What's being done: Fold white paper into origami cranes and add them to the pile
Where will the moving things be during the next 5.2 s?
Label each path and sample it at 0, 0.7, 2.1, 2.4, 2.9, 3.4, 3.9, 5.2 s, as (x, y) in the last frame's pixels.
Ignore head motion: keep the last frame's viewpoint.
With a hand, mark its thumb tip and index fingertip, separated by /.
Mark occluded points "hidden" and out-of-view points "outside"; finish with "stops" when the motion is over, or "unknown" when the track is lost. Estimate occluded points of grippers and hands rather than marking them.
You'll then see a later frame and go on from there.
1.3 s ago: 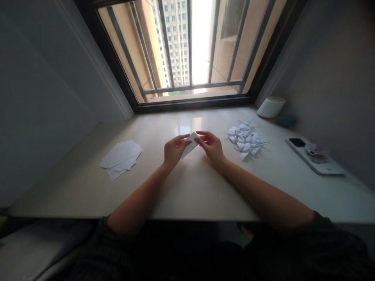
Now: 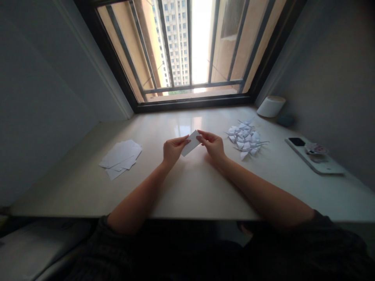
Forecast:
white folded paper sheet: (191, 143) (194, 138) (193, 135) (192, 134) (188, 134) (184, 133) (183, 131) (187, 133)
left hand: (190, 141)/(188, 136) (190, 139)/(188, 134) (190, 138)/(178, 126) (192, 141)/(182, 131) (191, 139)/(185, 137) (180, 134)/(172, 130) (189, 139)/(189, 141) (174, 130)/(175, 139)
right hand: (198, 136)/(198, 131) (192, 142)/(192, 144) (193, 141)/(195, 146) (194, 140)/(195, 145) (201, 133)/(201, 137) (193, 140)/(194, 144) stops

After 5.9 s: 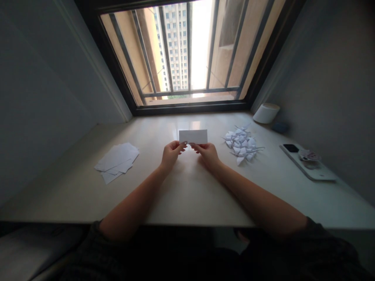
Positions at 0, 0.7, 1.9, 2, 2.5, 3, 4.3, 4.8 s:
white folded paper sheet: (193, 137) (189, 136) (189, 136) (189, 137) (187, 137) (188, 140) (188, 143) (189, 146)
left hand: (187, 142)/(186, 146) (187, 143)/(187, 146) (178, 137)/(183, 145) (178, 138)/(183, 145) (177, 137)/(181, 145) (178, 138)/(174, 133) (180, 140)/(181, 143) (181, 140)/(182, 143)
right hand: (191, 145)/(192, 146) (195, 141)/(195, 144) (199, 138)/(198, 140) (199, 138)/(198, 135) (194, 143)/(198, 131) (197, 140)/(195, 144) (199, 137)/(197, 142) (199, 138)/(196, 140)

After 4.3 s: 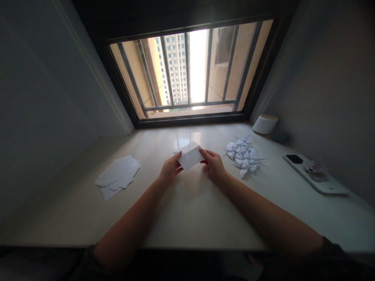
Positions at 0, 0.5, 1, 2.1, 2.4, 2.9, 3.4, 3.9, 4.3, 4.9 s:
left hand: (182, 152)/(183, 155) (182, 152)/(184, 155) (189, 157)/(189, 157) (189, 157)/(190, 156) (189, 156)/(190, 156) (188, 155)/(183, 145) (184, 154)/(181, 148) (183, 153)/(181, 152) (185, 153)/(189, 153) (187, 155)/(186, 153)
right hand: (201, 149)/(199, 154) (201, 150)/(198, 151) (200, 150)/(198, 150) (199, 151)/(196, 152) (197, 153)/(196, 150) (197, 153)/(195, 150) (194, 158)/(194, 149) (193, 159)/(197, 146) (192, 161)/(198, 143) (195, 156)/(197, 146)

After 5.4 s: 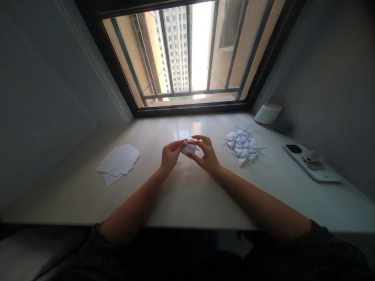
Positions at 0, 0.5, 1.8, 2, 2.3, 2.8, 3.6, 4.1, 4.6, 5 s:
right hand: (187, 154)/(187, 143) (189, 150)/(190, 148) (195, 144)/(195, 139) (194, 144)/(194, 140) (194, 144)/(194, 140) (193, 145)/(193, 138) (191, 146)/(192, 145) (192, 146)/(192, 148) (193, 146)/(192, 148) (196, 143)/(194, 146)

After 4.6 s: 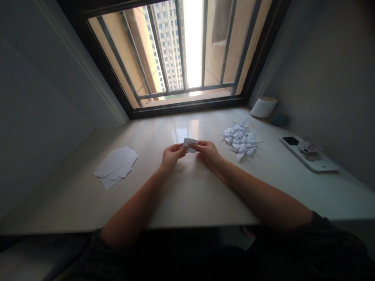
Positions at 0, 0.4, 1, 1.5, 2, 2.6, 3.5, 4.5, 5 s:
left hand: (188, 147)/(186, 145) (188, 147)/(186, 144) (186, 145)/(183, 143) (190, 147)/(190, 149) (191, 147)/(189, 148) (186, 145)/(182, 148) (180, 139)/(182, 139) (183, 142)/(184, 148) (185, 144)/(185, 149)
right hand: (190, 145)/(190, 146) (193, 141)/(192, 144) (191, 142)/(191, 146) (191, 143)/(193, 150) (193, 141)/(194, 147) (189, 144)/(190, 145) (187, 149)/(190, 151) (192, 144)/(186, 152) (190, 146)/(192, 138)

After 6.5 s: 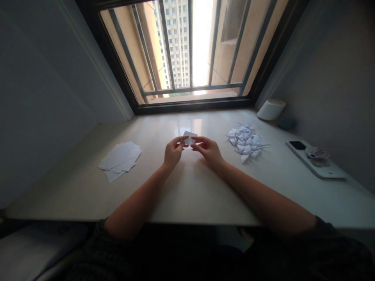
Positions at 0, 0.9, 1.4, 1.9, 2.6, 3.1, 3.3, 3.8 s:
right hand: (192, 146)/(192, 139) (198, 139)/(197, 141) stops

